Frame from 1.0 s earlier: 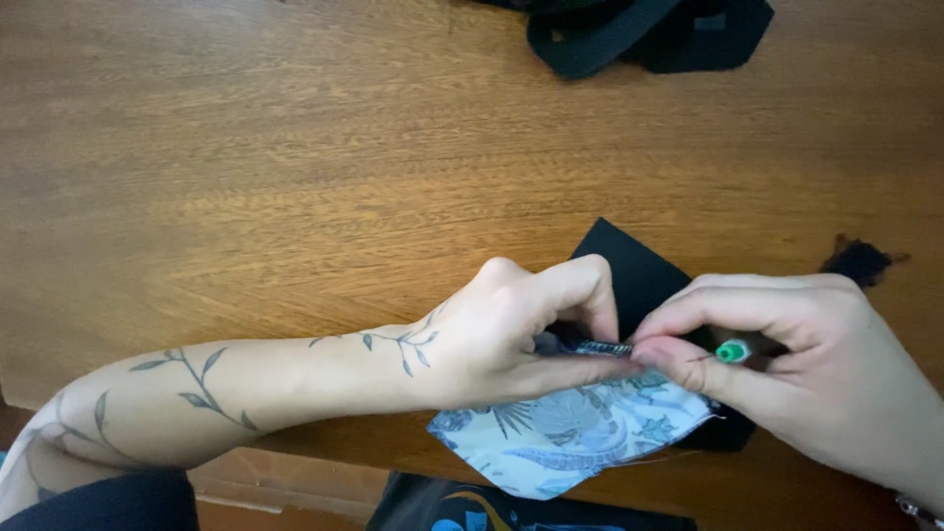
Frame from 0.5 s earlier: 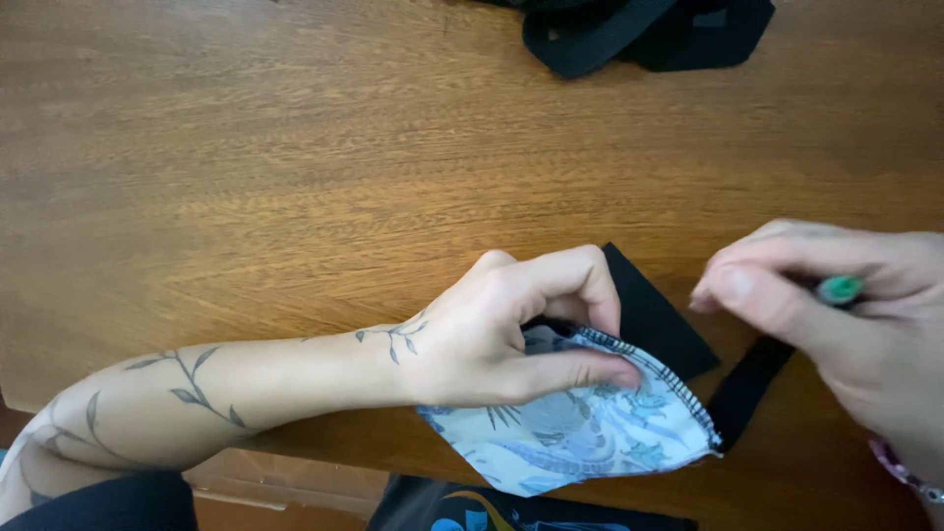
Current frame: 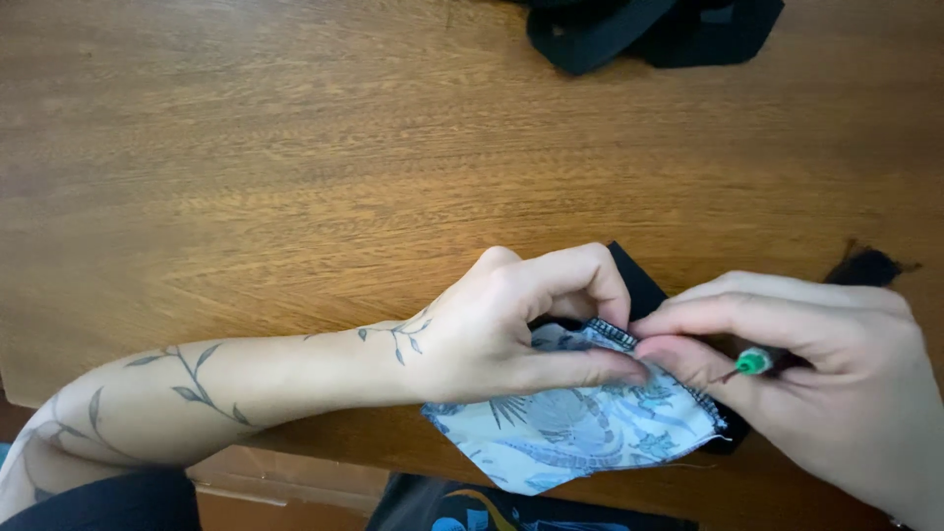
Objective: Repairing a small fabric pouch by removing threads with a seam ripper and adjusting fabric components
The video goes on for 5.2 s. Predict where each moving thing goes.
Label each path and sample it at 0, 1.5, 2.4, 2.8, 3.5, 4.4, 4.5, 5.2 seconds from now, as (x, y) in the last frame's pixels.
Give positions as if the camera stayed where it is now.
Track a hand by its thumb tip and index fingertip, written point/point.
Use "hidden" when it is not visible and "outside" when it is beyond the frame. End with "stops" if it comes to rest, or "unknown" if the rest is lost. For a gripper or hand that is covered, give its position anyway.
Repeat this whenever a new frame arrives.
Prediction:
blue patterned fabric pouch with black backing: (578, 410) (585, 396) (581, 391) (582, 396) (580, 391) (581, 387) (581, 389) (585, 399)
green-handled seam ripper: (754, 360) (763, 296) (750, 301) (725, 305) (682, 307) (718, 304) (715, 303) (671, 322)
left hand: (633, 382)/(610, 328) (627, 354)/(646, 324) (629, 351)/(644, 325) (631, 354)/(645, 326) (630, 345)/(646, 324) (626, 345)/(645, 328) (628, 348)/(648, 325) (629, 364)/(639, 340)
right hand: (655, 357)/(638, 329) (836, 284)/(771, 267) (784, 293)/(700, 286) (746, 285)/(682, 300) (702, 282)/(656, 295) (792, 269)/(684, 300) (767, 265)/(679, 297) (676, 301)/(652, 318)

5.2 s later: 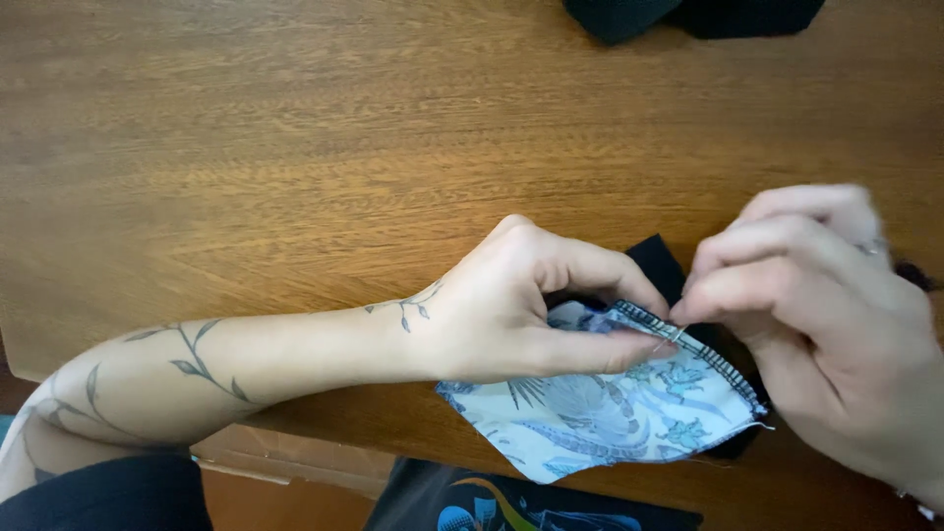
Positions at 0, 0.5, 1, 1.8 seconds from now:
green-handled seam ripper: (701, 314) (748, 294) (743, 295) (771, 295)
left hand: (657, 357)/(666, 332) (658, 344)/(676, 326) (656, 345)/(675, 320) (646, 330)/(666, 318)
right hand: (708, 292)/(680, 309) (826, 259)/(718, 297) (791, 263)/(708, 296) (774, 248)/(760, 280)

